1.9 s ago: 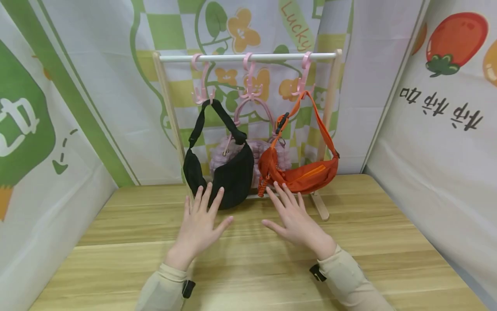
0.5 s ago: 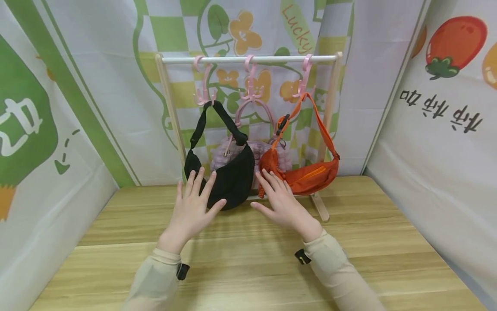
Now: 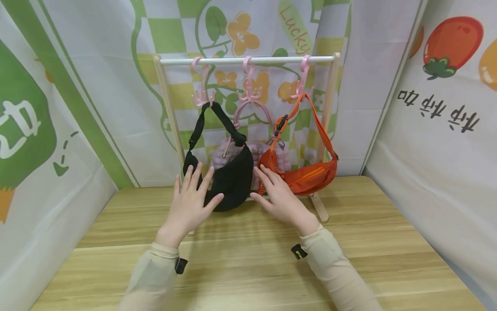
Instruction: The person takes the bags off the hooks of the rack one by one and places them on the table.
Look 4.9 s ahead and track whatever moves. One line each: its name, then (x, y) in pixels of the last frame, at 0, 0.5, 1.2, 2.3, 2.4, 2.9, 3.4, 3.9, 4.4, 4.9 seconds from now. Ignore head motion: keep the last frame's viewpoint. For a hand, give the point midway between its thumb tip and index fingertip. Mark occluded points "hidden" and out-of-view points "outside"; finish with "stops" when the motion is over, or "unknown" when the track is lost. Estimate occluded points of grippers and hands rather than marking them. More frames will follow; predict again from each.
left hand: (212, 181) (211, 174) (206, 166) unknown
right hand: (246, 180) (246, 174) (240, 165) (233, 149) (233, 148) (230, 142) (227, 136) (225, 131) (223, 126) (221, 121)

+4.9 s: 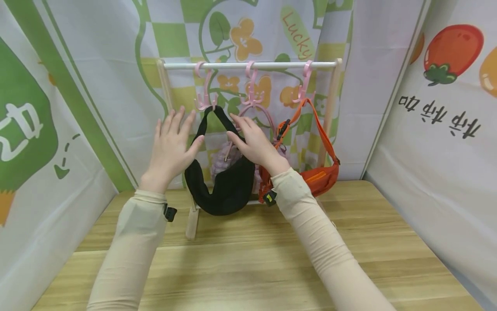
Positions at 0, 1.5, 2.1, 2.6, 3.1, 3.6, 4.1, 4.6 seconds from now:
left hand: (193, 124) (188, 100) unknown
right hand: (224, 125) (219, 115) (218, 113) (217, 112) (216, 113) (216, 114) (216, 115) (214, 119)

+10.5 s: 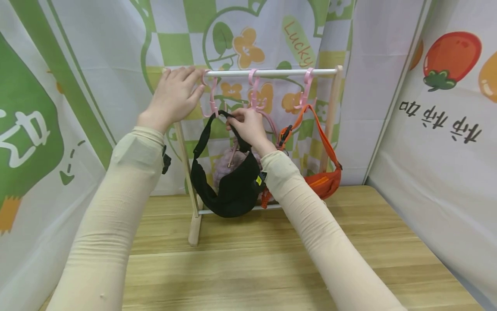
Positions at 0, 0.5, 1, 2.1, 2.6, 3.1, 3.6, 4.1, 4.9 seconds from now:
right hand: (221, 119) (221, 117) (221, 114) (220, 108) (220, 106) (220, 103) (219, 100) stops

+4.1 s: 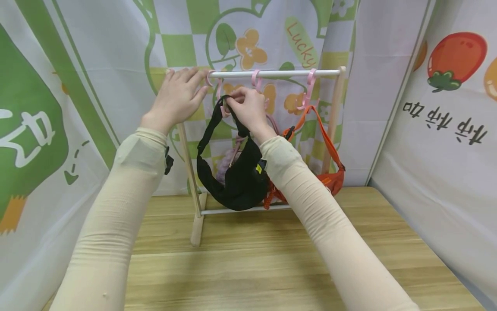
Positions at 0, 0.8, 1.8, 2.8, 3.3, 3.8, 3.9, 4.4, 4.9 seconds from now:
black crescent shoulder bag: (238, 183) (237, 183) (236, 185) (234, 183) (235, 186) (237, 188) (237, 189) (236, 193) (236, 195)
right hand: (221, 99) (221, 98) (222, 98) (219, 95) (220, 102) (220, 109) (221, 110) (223, 113) (222, 114)

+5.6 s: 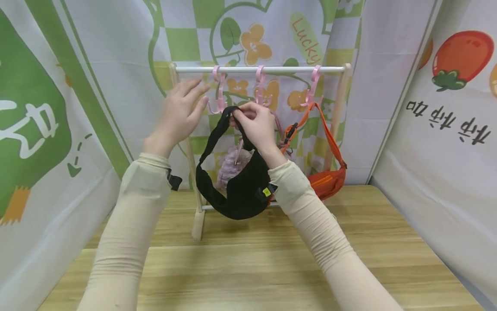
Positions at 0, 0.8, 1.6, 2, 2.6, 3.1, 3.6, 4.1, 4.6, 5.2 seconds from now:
black crescent shoulder bag: (240, 194) (242, 196) (248, 196) (245, 197) (243, 199) (240, 203) (242, 208) (244, 213) (244, 217) (246, 218)
left hand: (204, 94) (215, 118) (223, 139) (220, 140) (219, 135) (217, 135) (216, 140) (215, 144) (213, 149) (212, 156)
right hand: (226, 112) (231, 113) (240, 114) (244, 118) (249, 124) (250, 130) (252, 139) (255, 148) (260, 153) (264, 157)

